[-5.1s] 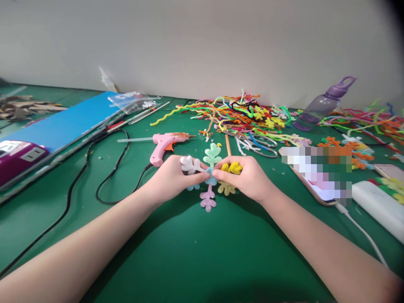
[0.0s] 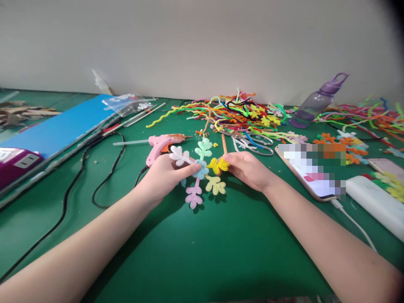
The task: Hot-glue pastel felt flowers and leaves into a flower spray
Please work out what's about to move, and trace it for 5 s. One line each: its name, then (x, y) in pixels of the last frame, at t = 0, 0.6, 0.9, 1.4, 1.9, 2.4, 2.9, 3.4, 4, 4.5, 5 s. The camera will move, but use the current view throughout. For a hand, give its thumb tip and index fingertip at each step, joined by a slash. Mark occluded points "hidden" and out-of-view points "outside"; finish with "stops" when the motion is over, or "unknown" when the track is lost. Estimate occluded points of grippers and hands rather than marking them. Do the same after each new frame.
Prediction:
pastel felt flower spray: (201, 170) (204, 174) (204, 174) (206, 179) (206, 180) (204, 177) (208, 164) (206, 170) (206, 177) (209, 182) (210, 182)
left hand: (203, 166)/(198, 168) (206, 170)/(202, 172) (207, 170)/(202, 173) (211, 177)/(206, 177) (210, 179)/(206, 176) (208, 173)/(204, 174) (207, 170)/(205, 166) (208, 179)/(204, 176) (208, 183)/(203, 184) (210, 188)/(206, 189) (211, 188)/(206, 188)
right hand: (221, 158)/(217, 171) (214, 173)/(215, 173) (213, 173)/(215, 173) (212, 182)/(212, 175) (211, 181)/(212, 178) (213, 179)/(210, 171) (216, 166)/(214, 158) (213, 176)/(209, 165) (211, 175)/(212, 173) (213, 173)/(221, 171) (211, 170)/(215, 170)

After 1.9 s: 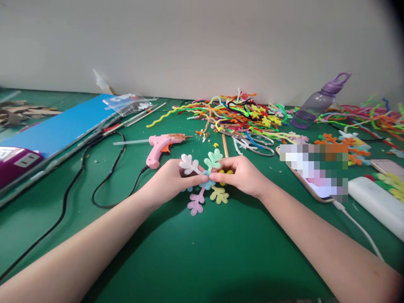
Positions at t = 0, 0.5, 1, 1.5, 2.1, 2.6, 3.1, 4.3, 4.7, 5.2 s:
pastel felt flower spray: (206, 180) (205, 177) (208, 164) (206, 170) (207, 177) (209, 182) (210, 182) (211, 170) stops
left hand: (210, 179)/(207, 176) (208, 173)/(205, 174) (207, 171)/(206, 166) (208, 179)/(205, 176) (208, 184)/(203, 185) (210, 189)/(206, 189) (211, 188)/(207, 189) (207, 164)/(200, 168) (206, 166)/(200, 170) (204, 167)/(202, 172)
right hand: (211, 181)/(212, 178) (214, 180)/(211, 172) (217, 166)/(215, 158) (213, 177)/(209, 165) (212, 176)/(213, 173) (213, 173)/(222, 171) (212, 171)/(216, 170) (215, 171)/(220, 170) (217, 166)/(222, 168) (214, 176)/(213, 168)

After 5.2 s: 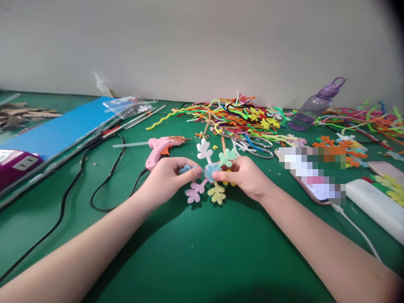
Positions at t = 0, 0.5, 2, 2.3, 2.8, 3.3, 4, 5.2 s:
pastel felt flower spray: (212, 172) (212, 169) (208, 174) (212, 163) (209, 168) (209, 175) (210, 173) (212, 180)
left hand: (203, 170)/(201, 175) (204, 170)/(201, 175) (207, 175)/(205, 173) (202, 164)/(204, 161) (205, 172)/(203, 169) (207, 171)/(204, 161) (208, 179)/(205, 176) (209, 189)/(202, 188)
right hand: (213, 179)/(212, 171) (212, 175)/(212, 169) (212, 177)/(211, 172) (215, 168)/(214, 164) (219, 158)/(214, 160) (209, 180)/(209, 176) (207, 181)/(209, 176) (213, 166)/(211, 167)

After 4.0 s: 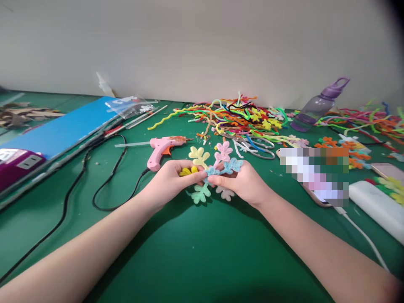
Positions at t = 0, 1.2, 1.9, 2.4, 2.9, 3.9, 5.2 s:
pastel felt flower spray: (211, 173) (214, 180) (212, 172) (213, 172) (214, 175) (211, 165) (210, 159)
left hand: (209, 179)/(206, 176) (210, 189)/(204, 188) (211, 180)/(210, 171) (209, 180)/(208, 174) (212, 179)/(211, 175) (209, 169)/(207, 165) (212, 173)/(208, 168)
right hand: (209, 181)/(210, 176) (215, 166)/(213, 167) (214, 178)/(214, 166) (210, 178)/(214, 170) (213, 172)/(218, 167) (212, 171)/(213, 164) (215, 167)/(215, 164)

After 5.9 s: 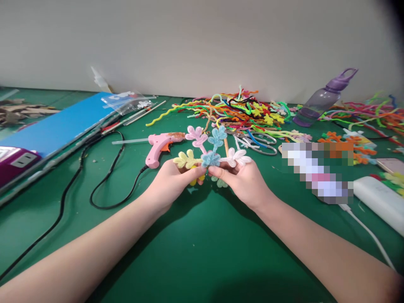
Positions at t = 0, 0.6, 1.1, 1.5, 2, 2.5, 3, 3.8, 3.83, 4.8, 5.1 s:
pastel felt flower spray: (210, 159) (211, 159) (214, 156) (210, 157) (210, 158) (211, 156) (209, 168) (206, 166) (206, 166) (203, 168) (204, 171)
left hand: (208, 170)/(204, 174) (209, 168)/(205, 173) (213, 170)/(211, 171) (209, 166)/(208, 166) (209, 165)/(205, 169) (207, 162)/(208, 160) (210, 168)/(208, 169) (206, 160)/(202, 166) (206, 161)/(202, 165) (209, 168)/(202, 165) (208, 170)/(200, 167)
right hand: (207, 170)/(209, 169) (209, 169)/(211, 169) (211, 166)/(213, 165) (209, 167)/(209, 165) (214, 162)/(215, 161) (215, 161)/(214, 160) (214, 167)/(212, 162) (217, 158)/(215, 159) (217, 159)/(215, 159) (232, 152)/(231, 145) (220, 166)/(214, 166)

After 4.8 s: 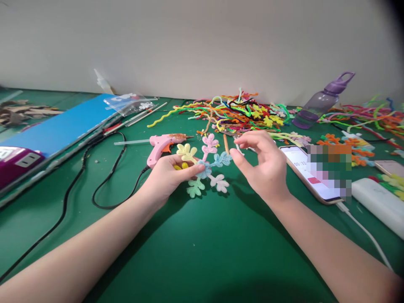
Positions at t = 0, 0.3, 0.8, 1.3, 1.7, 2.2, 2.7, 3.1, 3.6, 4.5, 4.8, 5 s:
pastel felt flower spray: (204, 169) (205, 172) (205, 175) (207, 176) (207, 177) (207, 175) (210, 181) (210, 184) (212, 167) (212, 185) stops
left hand: (209, 168)/(202, 166) (208, 171)/(201, 168) (209, 171)/(202, 169) (212, 174)/(201, 171) (210, 177)/(202, 172) (210, 176)/(202, 170) (214, 179)/(209, 175) (214, 184)/(210, 180) (208, 165)/(204, 156) (212, 183)/(204, 186) stops
right hand: (232, 153)/(231, 146) (220, 166)/(215, 167) (220, 169)/(216, 178) (219, 164)/(219, 160) (216, 177)/(226, 172) (217, 169)/(218, 170) (220, 162)/(219, 159) (219, 165)/(221, 168) (227, 151)/(225, 154) (221, 163)/(221, 164) stops

